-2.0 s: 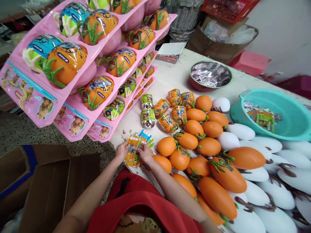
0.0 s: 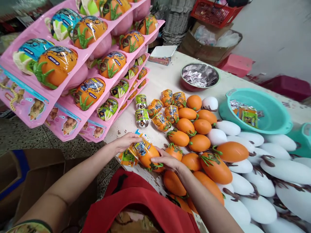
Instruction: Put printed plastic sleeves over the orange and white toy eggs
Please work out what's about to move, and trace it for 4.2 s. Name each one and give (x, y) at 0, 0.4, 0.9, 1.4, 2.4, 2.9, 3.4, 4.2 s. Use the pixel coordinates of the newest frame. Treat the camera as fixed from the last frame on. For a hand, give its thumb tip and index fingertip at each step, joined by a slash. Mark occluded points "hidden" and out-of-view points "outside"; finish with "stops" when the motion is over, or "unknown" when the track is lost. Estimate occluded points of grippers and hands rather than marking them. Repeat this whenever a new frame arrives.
orange toy egg: (150, 157) (145, 161) (146, 169) (156, 140) (159, 138) stops
orange printed sleeve: (141, 147) (144, 150) (146, 169) (156, 138) (159, 137) stops
green printed sleeve: (126, 157) (126, 157) (126, 157) (128, 149) (162, 159) (166, 147) (172, 148) (171, 162)
white toy egg: hidden hidden hidden hidden outside outside (271, 167) (172, 176)
left hand: (144, 140)/(145, 143) (141, 151)/(144, 147) (142, 181)/(148, 167) (127, 144)/(125, 147) (155, 151)/(154, 147) (165, 144)/(161, 141) (170, 144)/(169, 142) (166, 156)/(164, 148)
right hand: (153, 159)/(147, 149) (150, 164)/(145, 153) (146, 182)/(147, 168) (155, 141)/(155, 140) (165, 162)/(165, 164) (292, 155)/outside (284, 172)/(269, 159) (180, 176)/(168, 164)

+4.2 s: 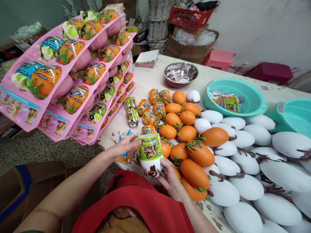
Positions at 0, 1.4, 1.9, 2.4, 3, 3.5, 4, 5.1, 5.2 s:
green printed sleeve: (149, 147) (149, 102) stops
white toy egg: (151, 159) (149, 105) stops
blue printed sleeve: (124, 148) (121, 145) (124, 138) (134, 148) (133, 152) (112, 138) stops
orange printed sleeve: hidden (122, 147) (122, 147) (122, 147) (122, 147) (122, 147) (115, 149) stops
orange toy egg: (147, 156) (147, 156) (147, 156) (147, 156) (147, 156) (147, 156) (147, 156) (147, 156) (141, 154)
left hand: (144, 142)/(145, 138) (122, 140)/(119, 143) (120, 139)/(122, 142) (131, 142)/(131, 142) (132, 146)/(134, 147) (118, 143)/(116, 143) (115, 145)/(117, 147) stops
right hand: (159, 158)/(152, 152) (149, 104)/(152, 106) (130, 141)/(134, 135) (142, 145)/(146, 150) (137, 147)/(138, 152) (127, 157)/(128, 154) (126, 154)/(127, 149) (129, 157)/(132, 151) (135, 159)/(139, 146)

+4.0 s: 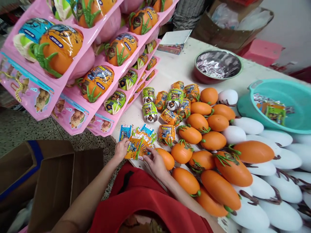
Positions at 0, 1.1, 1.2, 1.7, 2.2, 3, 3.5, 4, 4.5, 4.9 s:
orange printed sleeve: (133, 149) (137, 153) (136, 150) (142, 160) (147, 159) (156, 168) (157, 176) (163, 159) (162, 161) (165, 160)
orange toy egg: (165, 159) (165, 159) (159, 157) (157, 156) (156, 168) (156, 183) (157, 178) (163, 161) (162, 162) (165, 163)
green printed sleeve: hidden hidden hidden (144, 146) (144, 146) (144, 146) (144, 146) (138, 148) (130, 145) (134, 146)
left hand: (129, 141)/(130, 142) (129, 144)/(130, 143) (131, 146)/(133, 144) (139, 155)/(142, 149) (150, 156)/(151, 156) (154, 185)/(160, 169) (151, 185)/(156, 175) (134, 142)/(134, 145) (131, 140)/(130, 142) (133, 142)/(134, 139)
right hand: (144, 155)/(144, 149) (148, 159)/(151, 152) (153, 162)/(158, 148) (165, 160)/(167, 150) (161, 175)/(153, 163) (163, 185)/(155, 169) (161, 191)/(153, 177) (162, 170)/(164, 155) (162, 168)/(171, 157) (144, 152)/(151, 141)

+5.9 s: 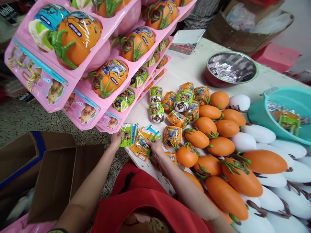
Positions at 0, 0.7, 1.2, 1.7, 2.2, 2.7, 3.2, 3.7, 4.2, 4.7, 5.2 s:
green printed sleeve: (126, 135) (133, 139) (167, 152) (219, 190) (217, 176) (229, 196) outside outside outside outside outside
white toy egg: hidden hidden outside outside outside outside (223, 229) (176, 227) outside outside outside
left hand: (125, 132)/(124, 132) (133, 136)/(132, 136) (157, 145)/(153, 145) (202, 173)/(192, 170) (192, 159)/(190, 153) (200, 170)/(200, 163) (234, 221)/(229, 211) (188, 211)/(185, 207) (198, 219)/(188, 210) (193, 206)/(189, 187) outside/(178, 227)
right hand: (144, 139)/(147, 139) (149, 137)/(159, 130) (168, 151)/(167, 149) (199, 180)/(197, 177) outside outside outside/(230, 225) outside/(188, 218) outside/(183, 205) outside/(185, 204) outside/(174, 222)

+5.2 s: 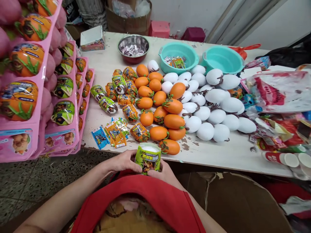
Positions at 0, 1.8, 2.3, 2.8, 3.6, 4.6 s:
green printed sleeve: (148, 159) hidden (260, 150) stops
white toy egg: (148, 159) hidden (247, 149) (251, 147) stops
orange printed sleeve: (115, 131) (110, 137) (117, 132) (174, 133) (156, 122) (162, 136)
orange toy egg: (173, 106) (173, 106) (173, 106) (173, 106) (175, 107) (168, 131)
left hand: (144, 170)/(150, 155) (108, 134)/(107, 136) (115, 129)/(114, 130) (167, 128)/(164, 132) (149, 119)/(151, 121) (159, 131)/(160, 125)

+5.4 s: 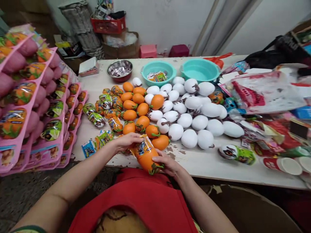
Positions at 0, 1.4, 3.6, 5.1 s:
green printed sleeve: (245, 155) (245, 155) (244, 143) hidden
white toy egg: (236, 153) (236, 153) (240, 145) hidden
orange printed sleeve: (142, 148) (160, 161) hidden hidden
orange toy egg: (149, 159) (157, 166) hidden hidden
left hand: (147, 141)/(148, 144) (157, 171)/(160, 160) (159, 114)/(152, 110) (119, 141)/(118, 143)
right hand: (154, 158)/(147, 150) (164, 170)/(158, 158) (233, 140)/(251, 151) unknown

